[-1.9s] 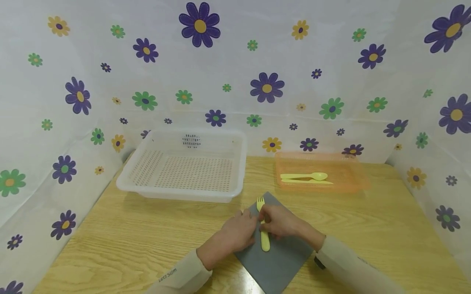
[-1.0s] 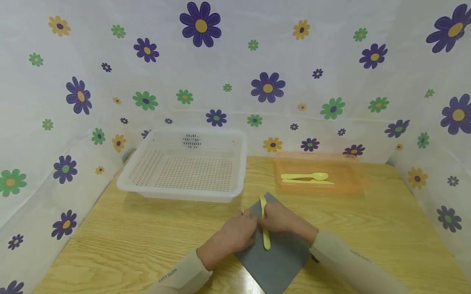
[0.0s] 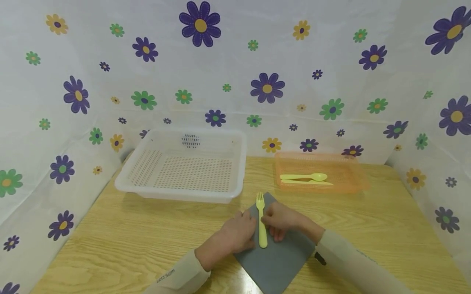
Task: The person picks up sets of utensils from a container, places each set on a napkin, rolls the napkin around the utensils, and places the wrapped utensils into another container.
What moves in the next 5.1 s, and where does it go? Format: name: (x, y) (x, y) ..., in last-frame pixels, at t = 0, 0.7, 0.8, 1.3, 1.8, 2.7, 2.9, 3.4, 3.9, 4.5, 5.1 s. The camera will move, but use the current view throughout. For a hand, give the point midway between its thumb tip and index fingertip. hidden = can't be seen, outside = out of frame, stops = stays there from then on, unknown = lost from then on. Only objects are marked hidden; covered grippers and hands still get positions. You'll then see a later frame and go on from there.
left hand: (244, 229) (245, 232) (245, 232) (245, 232) (245, 232) (245, 232) (245, 232) (245, 232) (245, 232) (254, 219) (264, 199)
right hand: (257, 219) (258, 220) (257, 220) (257, 220) (256, 220) (256, 221) (256, 221) (258, 220) (263, 220) (265, 215) (276, 198)

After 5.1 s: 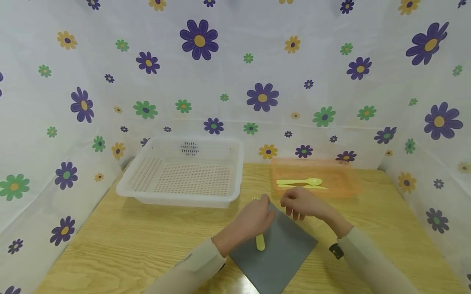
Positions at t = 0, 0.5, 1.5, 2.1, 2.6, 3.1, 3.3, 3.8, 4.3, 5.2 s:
yellow plastic spoon: (300, 181) (300, 181) (300, 181) (300, 182) (300, 181) (300, 180) (300, 180) (298, 178) (299, 177) (299, 172)
left hand: (261, 202) (263, 184) (263, 187) stops
right hand: (272, 201) (284, 181) (284, 174) (279, 176) (281, 179) (281, 182) (278, 181) (277, 179) (279, 177) (281, 172)

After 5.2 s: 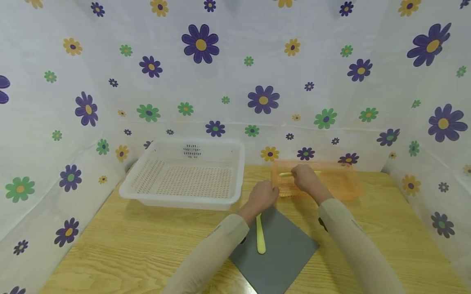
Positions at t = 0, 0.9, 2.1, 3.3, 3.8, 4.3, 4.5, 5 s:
yellow plastic spoon: (300, 173) (297, 171) (292, 172) (274, 192) (272, 204) (269, 214) (270, 216) (270, 221)
left hand: (264, 190) (265, 188) (260, 191) (249, 211) (245, 215) (244, 216) (244, 218) (245, 223)
right hand: (283, 174) (283, 168) (280, 172) (264, 194) (262, 205) (260, 216) (260, 218) (260, 221)

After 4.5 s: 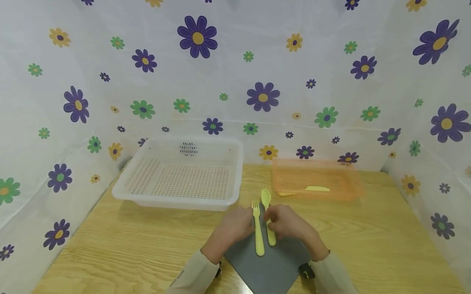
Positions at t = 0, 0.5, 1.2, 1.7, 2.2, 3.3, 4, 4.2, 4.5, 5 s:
yellow plastic spoon: (269, 217) (269, 222) (266, 226) stops
right hand: (259, 219) (259, 222) (255, 225) (255, 226) (256, 225) (258, 228) (262, 230) (262, 231) (262, 230) (266, 230)

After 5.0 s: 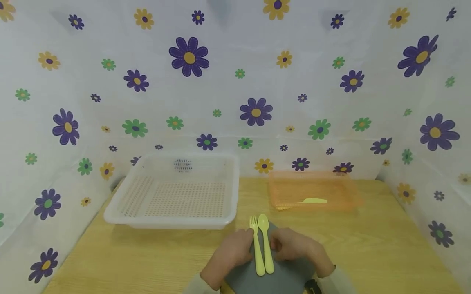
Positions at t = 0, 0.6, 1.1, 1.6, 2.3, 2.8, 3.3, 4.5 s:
left hand: (243, 241) (242, 242) (241, 242) (241, 241) (240, 237) (251, 224) (256, 212) (259, 199)
right hand: (265, 246) (264, 248) (265, 248) (266, 247) (265, 247) (267, 240) (279, 210) (281, 196)

